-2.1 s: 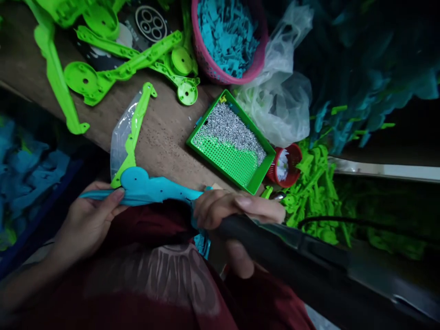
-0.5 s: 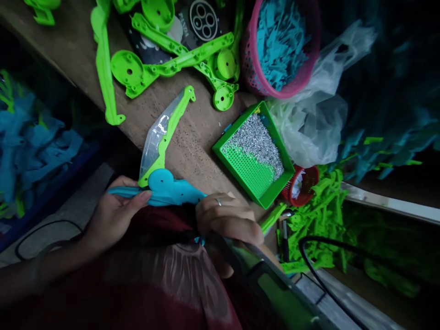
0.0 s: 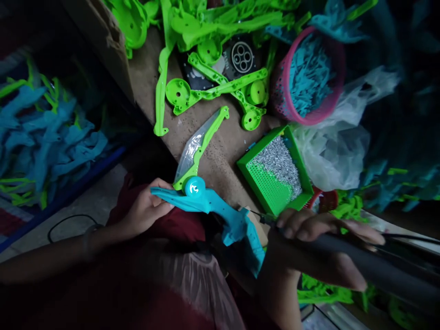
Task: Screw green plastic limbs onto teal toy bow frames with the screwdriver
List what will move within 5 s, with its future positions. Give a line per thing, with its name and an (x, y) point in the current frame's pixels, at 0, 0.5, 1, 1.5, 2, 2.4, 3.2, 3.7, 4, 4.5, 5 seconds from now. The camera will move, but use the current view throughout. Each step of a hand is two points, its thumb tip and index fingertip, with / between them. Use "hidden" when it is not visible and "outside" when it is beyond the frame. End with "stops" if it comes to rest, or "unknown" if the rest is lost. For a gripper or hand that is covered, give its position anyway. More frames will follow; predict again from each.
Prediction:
teal toy bow with green limbs: (234, 225) (225, 217) (232, 215) (232, 217) (235, 222) (237, 221) (202, 219) (211, 220) (210, 221) (262, 238) (263, 234)
electric screwdriver: (357, 261) (334, 236) stops
left hand: (173, 201)/(169, 196) (168, 211)/(170, 209) (171, 218)/(170, 211) (168, 210)/(167, 204) (169, 216)/(168, 208) (179, 210)/(178, 199) (178, 212)/(181, 205) (183, 215)/(182, 205) (181, 214)/(181, 207) (195, 203)/(188, 195) (201, 199)/(194, 194)
right hand: (363, 270)/(347, 230) (308, 243)/(309, 220) (196, 217)/(203, 194) (195, 214)/(201, 193) (195, 217)/(202, 195) (192, 221)/(203, 198) (180, 180)/(183, 169) (189, 180)/(188, 170) (171, 195)/(165, 178) (252, 169)/(278, 137) (262, 155)/(283, 127)

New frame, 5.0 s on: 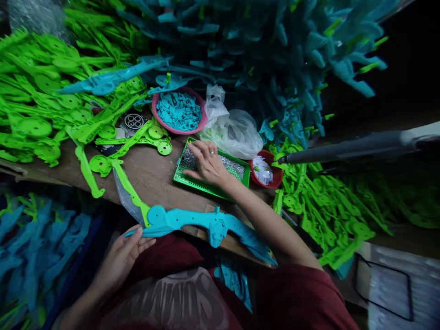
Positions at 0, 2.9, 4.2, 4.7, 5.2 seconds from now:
teal toy bow with green limbs: (216, 225) (171, 222) (204, 227) (184, 220) (166, 217)
electric screwdriver: (354, 147) (181, 211) (233, 168) hidden hidden
left hand: (146, 227)/(150, 225) (147, 225)/(156, 228) (147, 225)/(156, 227) (145, 225)/(154, 233) (151, 228)/(155, 233)
right hand: (184, 168)/(183, 146) (158, 216)/(160, 195) (195, 171)/(199, 161) unknown

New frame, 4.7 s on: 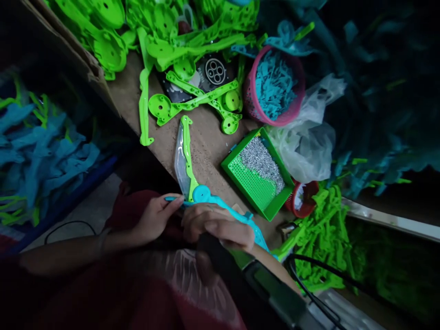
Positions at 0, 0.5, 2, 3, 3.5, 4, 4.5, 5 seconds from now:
teal toy bow with green limbs: (230, 213) (206, 199) (242, 246) (232, 220) (236, 220) (233, 216) (231, 208) (236, 212)
small hammer: (292, 246) (292, 246) (292, 246) (339, 281) (282, 281) (267, 289) (263, 278) (260, 271)
left hand: (184, 197)/(185, 207) (192, 204)/(186, 207) (255, 285)/(241, 271) (243, 270)/(265, 280) (254, 270)/(263, 269) (253, 266)/(250, 259) (249, 230)/(255, 224) (245, 227)/(256, 218)

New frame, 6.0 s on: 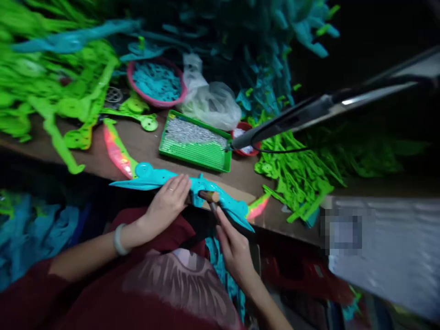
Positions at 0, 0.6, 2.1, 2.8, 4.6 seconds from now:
teal toy bow with green limbs: (197, 190) (180, 178) (163, 183) (208, 186) (223, 188)
small hammer: (214, 209) (195, 173) (158, 123) (147, 122) (147, 122)
left hand: (186, 199)/(194, 183) (200, 202)/(202, 189) (218, 200)/(216, 182) (218, 186)/(217, 176) (211, 188)/(204, 175)
right hand: (219, 228)/(218, 206) (182, 195)/(160, 180) (173, 147)/(156, 138) unknown

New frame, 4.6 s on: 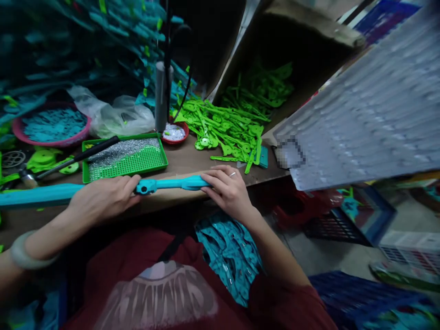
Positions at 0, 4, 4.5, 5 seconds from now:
teal toy bow with green limbs: (146, 187) outside hidden hidden
left hand: (138, 193)/(133, 185) outside unknown

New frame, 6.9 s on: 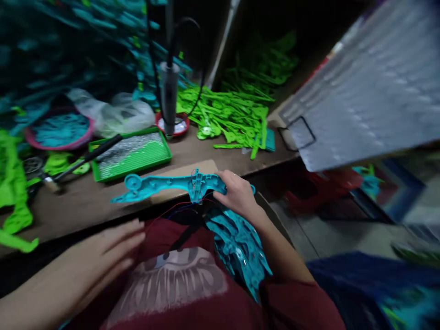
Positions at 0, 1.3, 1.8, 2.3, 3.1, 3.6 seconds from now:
teal bow frame half with wires: (196, 185) hidden hidden (134, 191) (168, 166) (168, 166)
green plastic limb: hidden hidden hidden outside (124, 163) (133, 163)
left hand: (118, 246)/(139, 224) (86, 176)/(102, 174) outside outside (136, 190)/(132, 170) (140, 192)/(131, 169)

